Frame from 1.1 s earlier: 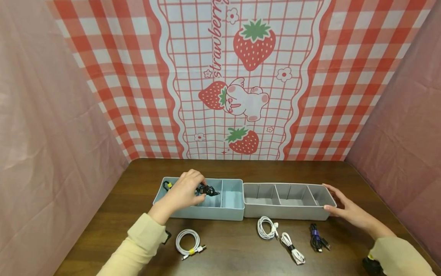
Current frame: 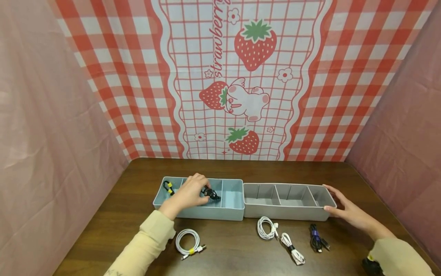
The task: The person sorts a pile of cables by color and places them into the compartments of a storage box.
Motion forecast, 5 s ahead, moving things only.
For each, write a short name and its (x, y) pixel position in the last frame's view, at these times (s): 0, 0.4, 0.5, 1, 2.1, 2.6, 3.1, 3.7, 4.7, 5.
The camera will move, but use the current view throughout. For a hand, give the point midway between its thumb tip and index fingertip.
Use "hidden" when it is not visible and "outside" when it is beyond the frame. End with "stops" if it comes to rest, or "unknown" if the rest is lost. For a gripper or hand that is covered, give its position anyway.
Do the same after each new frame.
left hand: (214, 192) (213, 192) (212, 192) (211, 193) (215, 191) (220, 191) (225, 190) (235, 191) (265, 206) (271, 206)

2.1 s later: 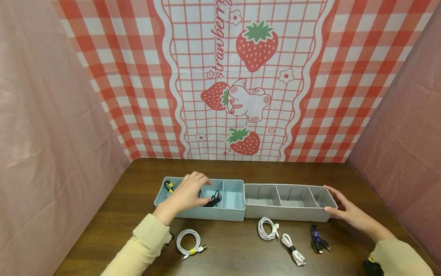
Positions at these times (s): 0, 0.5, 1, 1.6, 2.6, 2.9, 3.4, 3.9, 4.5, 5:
left hand: (216, 191) (221, 191) (226, 190) (237, 191) (266, 206) (272, 207) (281, 212) (291, 220) (303, 228) (312, 237)

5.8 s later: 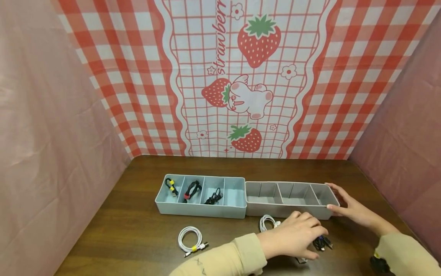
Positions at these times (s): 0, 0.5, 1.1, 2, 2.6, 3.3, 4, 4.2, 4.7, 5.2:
black cable with purple tie: (321, 242) (321, 243) (319, 242) (314, 240) (310, 239) (307, 239) (304, 236) (301, 235) (297, 236) (293, 234)
left hand: (325, 244) (323, 242) (316, 239) (308, 236) (308, 235) (308, 233) (306, 230) (303, 228) (298, 229) (293, 226)

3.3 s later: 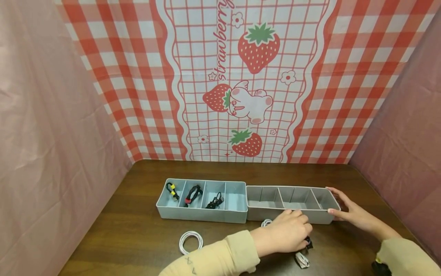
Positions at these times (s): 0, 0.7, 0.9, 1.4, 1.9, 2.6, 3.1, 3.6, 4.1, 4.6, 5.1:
black cable with purple tie: (308, 243) (305, 239) (303, 239) (299, 239) (294, 237) (290, 226) (279, 210) (265, 198) (254, 193) (246, 191) (241, 190)
left hand: (309, 237) (307, 235) (304, 233) (300, 233) (294, 230) (290, 220) (280, 204) (267, 194) (255, 190) (248, 188) (243, 187)

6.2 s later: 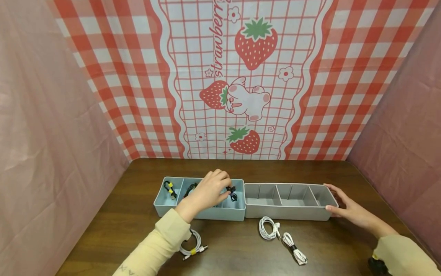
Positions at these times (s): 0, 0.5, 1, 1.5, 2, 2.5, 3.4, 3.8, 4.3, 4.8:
black cable with purple tie: (232, 193) (230, 196) (229, 198) (230, 200) (233, 202) stops
left hand: (235, 190) (234, 192) (234, 193) (232, 193) (230, 192) (228, 190) (211, 188) (201, 189) (184, 189) (173, 190)

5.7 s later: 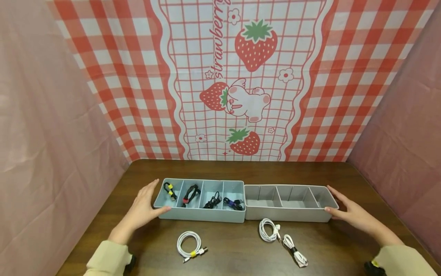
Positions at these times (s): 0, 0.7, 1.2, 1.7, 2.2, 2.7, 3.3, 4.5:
right hand: (330, 196) (329, 196) (329, 196) (321, 202) (310, 212) (302, 227) (299, 243) (303, 255)

